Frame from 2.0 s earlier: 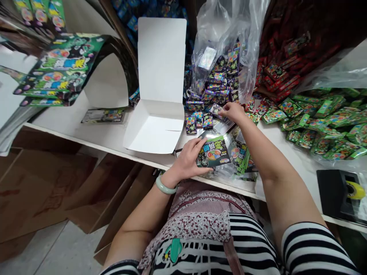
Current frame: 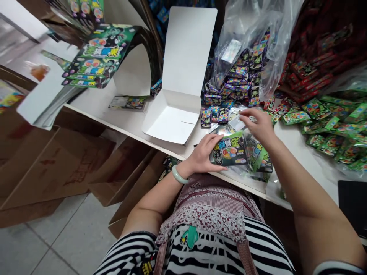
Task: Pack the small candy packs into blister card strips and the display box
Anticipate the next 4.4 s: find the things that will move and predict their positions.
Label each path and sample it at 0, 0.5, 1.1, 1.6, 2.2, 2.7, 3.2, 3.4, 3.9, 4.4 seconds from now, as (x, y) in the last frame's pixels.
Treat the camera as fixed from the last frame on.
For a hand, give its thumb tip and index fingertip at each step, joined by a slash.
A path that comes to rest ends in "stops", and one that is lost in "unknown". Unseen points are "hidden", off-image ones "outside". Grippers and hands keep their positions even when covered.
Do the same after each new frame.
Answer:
printed blister card sleeve: (229, 150) (215, 147) (216, 142) (219, 144) (229, 151) (238, 158) (237, 162) (239, 170) (235, 173) (235, 177)
blue candy pack: (215, 114) (210, 108) (267, 134) (260, 138) (262, 157) (264, 162) hidden hidden hidden hidden
left hand: (226, 172)/(226, 134) (216, 170)/(210, 130) (218, 162)/(213, 129) (219, 164)/(215, 131) (226, 168)/(227, 136) (230, 175)/(234, 142) (240, 172)/(232, 145) (235, 161)/(226, 138) (233, 163)/(231, 151) (236, 155)/(232, 154)
right hand: (238, 117)/(236, 115) (216, 110)/(213, 106) (271, 136)/(271, 133) (277, 138)/(268, 130) (265, 169)/(262, 141) (253, 173)/(246, 145) (254, 165)/(249, 150) (252, 158)/(261, 146) (252, 158)/(248, 158) (247, 158)/(250, 158)

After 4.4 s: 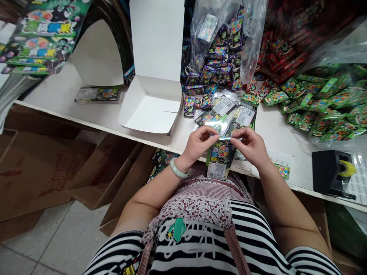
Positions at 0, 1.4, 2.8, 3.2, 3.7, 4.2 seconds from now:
printed blister card sleeve: (220, 158) (227, 157) (220, 157) (221, 157) (152, 96) (156, 102)
sheet of clear stickers: (281, 160) (271, 157) hidden hidden hidden hidden
left hand: (219, 136)/(216, 136) (220, 138)/(219, 135) (226, 140)/(220, 138) (215, 158)/(218, 149) (150, 99)/(157, 92) (178, 111)/(175, 94)
right hand: (230, 139)/(234, 139) (265, 145)/(264, 146) (221, 134)/(229, 137) (226, 135)/(227, 133) (235, 136)/(233, 136) (242, 133)/(241, 133)

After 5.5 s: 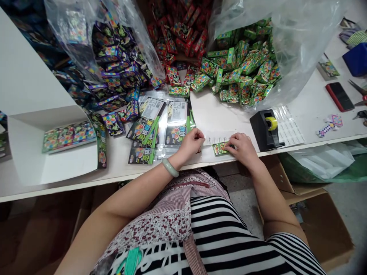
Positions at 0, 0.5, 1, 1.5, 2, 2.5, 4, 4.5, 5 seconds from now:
sheet of clear stickers: (216, 143) (217, 141) (221, 138) (219, 137) (218, 131) (219, 131) (218, 134) (217, 134) (215, 135)
left hand: (205, 140)/(202, 137) (204, 137)/(202, 134) (207, 137)/(203, 134) (207, 138)/(206, 131) (205, 130)/(204, 131) (205, 131)/(205, 130) (209, 132)/(207, 133) stops
right hand: (224, 146)/(226, 147) (225, 151)/(226, 153) (233, 135)/(235, 127) (231, 135)/(231, 130) (230, 129)/(232, 128) (231, 128)/(234, 129) (226, 134)/(229, 134) (224, 132)/(229, 132) (217, 134)/(218, 130)

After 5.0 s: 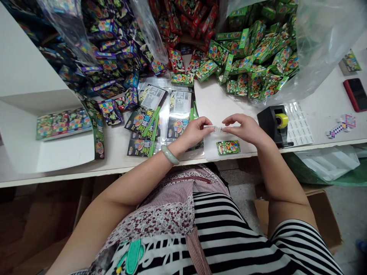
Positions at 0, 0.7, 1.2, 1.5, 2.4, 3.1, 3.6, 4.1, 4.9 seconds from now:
printed blister card sleeve: (147, 109) (147, 109) (147, 109) (147, 109) (152, 117) (140, 131) (128, 135) (141, 135) (156, 166)
left hand: (213, 129)/(211, 129) (211, 127)/(208, 129) (210, 125)/(208, 128) (212, 128)/(210, 125) (155, 137)/(156, 127) (130, 142)/(132, 125) (109, 137)/(119, 128) (128, 154)/(141, 141) (129, 146)/(134, 146)
right hand: (223, 130)/(224, 125) (219, 127)/(222, 126) (222, 126)/(222, 125) (222, 124)/(223, 116) (148, 100)/(149, 92) (130, 130)/(140, 129) (119, 150)/(125, 126) (144, 155)/(151, 143) (165, 139)/(168, 142)

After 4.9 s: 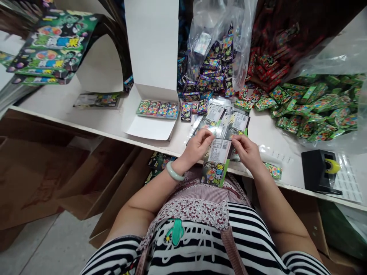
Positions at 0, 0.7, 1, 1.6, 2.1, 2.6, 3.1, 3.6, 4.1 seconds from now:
sheet of clear stickers: (275, 158) (275, 158) (275, 158) (275, 158) (275, 158) (275, 158) (275, 158) (272, 152) (268, 156)
left hand: (215, 138)/(212, 140) (218, 137)/(214, 136) (216, 137)/(210, 139) (209, 138)/(210, 142) (211, 146)/(212, 139) (217, 145)/(216, 142) (211, 138)/(211, 136) (213, 139)/(212, 136) (216, 139)/(213, 136)
right hand: (233, 143)/(232, 146) (226, 142)/(231, 141) (221, 140)/(227, 142) (223, 144)/(225, 148) (227, 148)/(226, 146) (229, 147)/(228, 145) (298, 157)/(295, 153) (289, 155)/(288, 156) (307, 150)/(308, 152)

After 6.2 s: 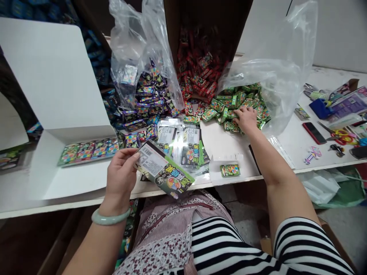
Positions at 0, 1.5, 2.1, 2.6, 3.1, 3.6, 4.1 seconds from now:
printed blister card sleeve: (164, 170) (164, 162) (167, 159) (167, 164) (172, 168) (172, 167) (163, 161)
green candy pack: hidden (217, 137) (185, 150) (190, 156) (194, 162) (194, 161) (187, 150)
left hand: (140, 153)/(135, 152) (171, 174)/(172, 149) (174, 174)/(165, 146) (174, 179)/(164, 149) (174, 183)/(167, 151) (171, 184)/(169, 152) (169, 177)/(161, 147)
right hand: (234, 119)/(234, 112) (218, 136)/(220, 128) (191, 160)/(178, 137) (194, 166)/(182, 150) (198, 171)/(186, 156) (195, 171)/(183, 154) (191, 161)/(182, 144)

